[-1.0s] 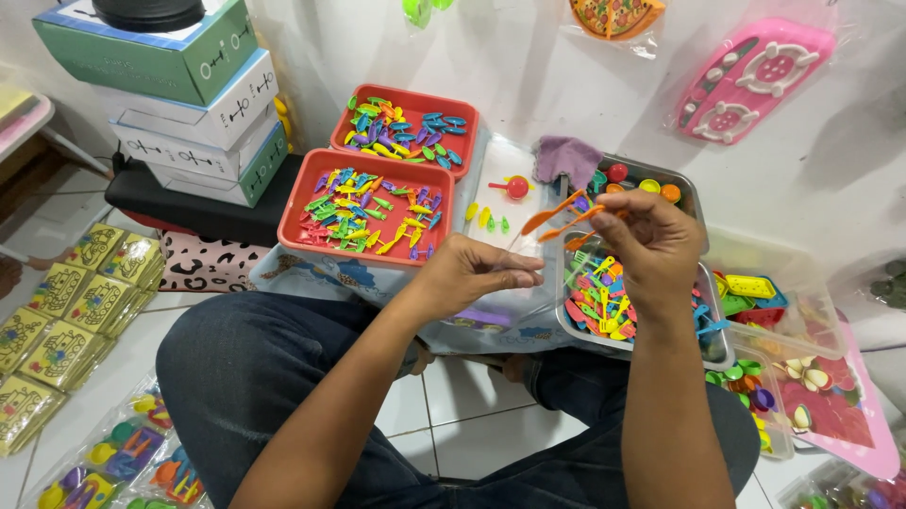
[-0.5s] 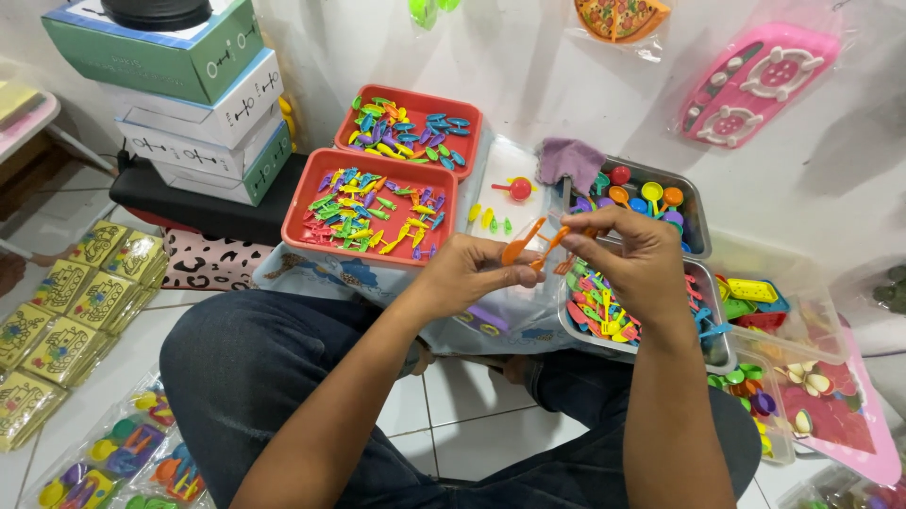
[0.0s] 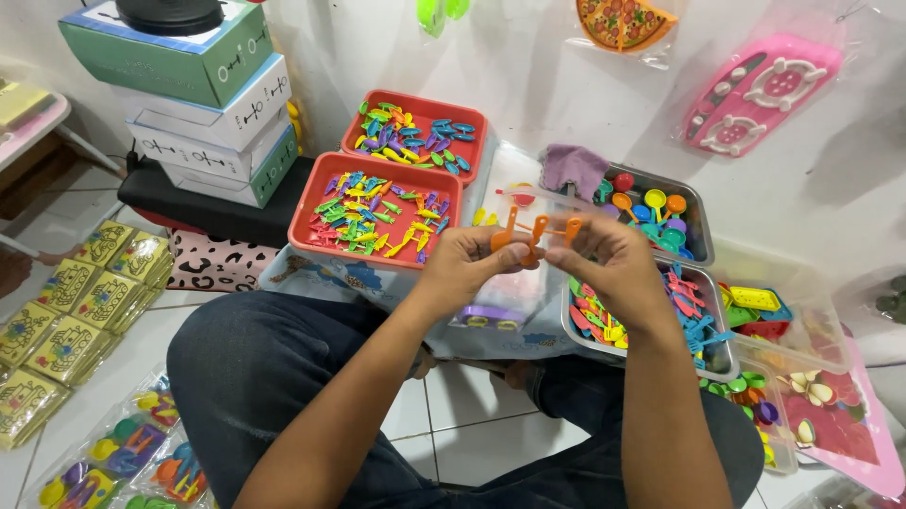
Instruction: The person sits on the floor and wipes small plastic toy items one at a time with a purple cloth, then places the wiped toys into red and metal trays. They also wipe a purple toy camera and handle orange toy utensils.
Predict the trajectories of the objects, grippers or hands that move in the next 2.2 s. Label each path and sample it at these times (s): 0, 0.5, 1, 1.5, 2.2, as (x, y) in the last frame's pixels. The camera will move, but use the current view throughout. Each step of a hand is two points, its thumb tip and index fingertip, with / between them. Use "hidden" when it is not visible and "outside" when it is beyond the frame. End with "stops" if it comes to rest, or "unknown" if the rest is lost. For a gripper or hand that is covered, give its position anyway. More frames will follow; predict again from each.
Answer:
orange toy utensil set: (535, 238) (539, 236) (540, 230) (553, 245) (550, 261)
left hand: (523, 249)/(530, 237) (529, 272)/(531, 260) (531, 276)/(532, 265) (555, 291)/(541, 294) (519, 298)/(519, 293)
right hand: (551, 258)/(556, 226) (578, 236)/(573, 222) (573, 241)/(581, 235) (584, 237)/(582, 221) (592, 257)/(600, 231)

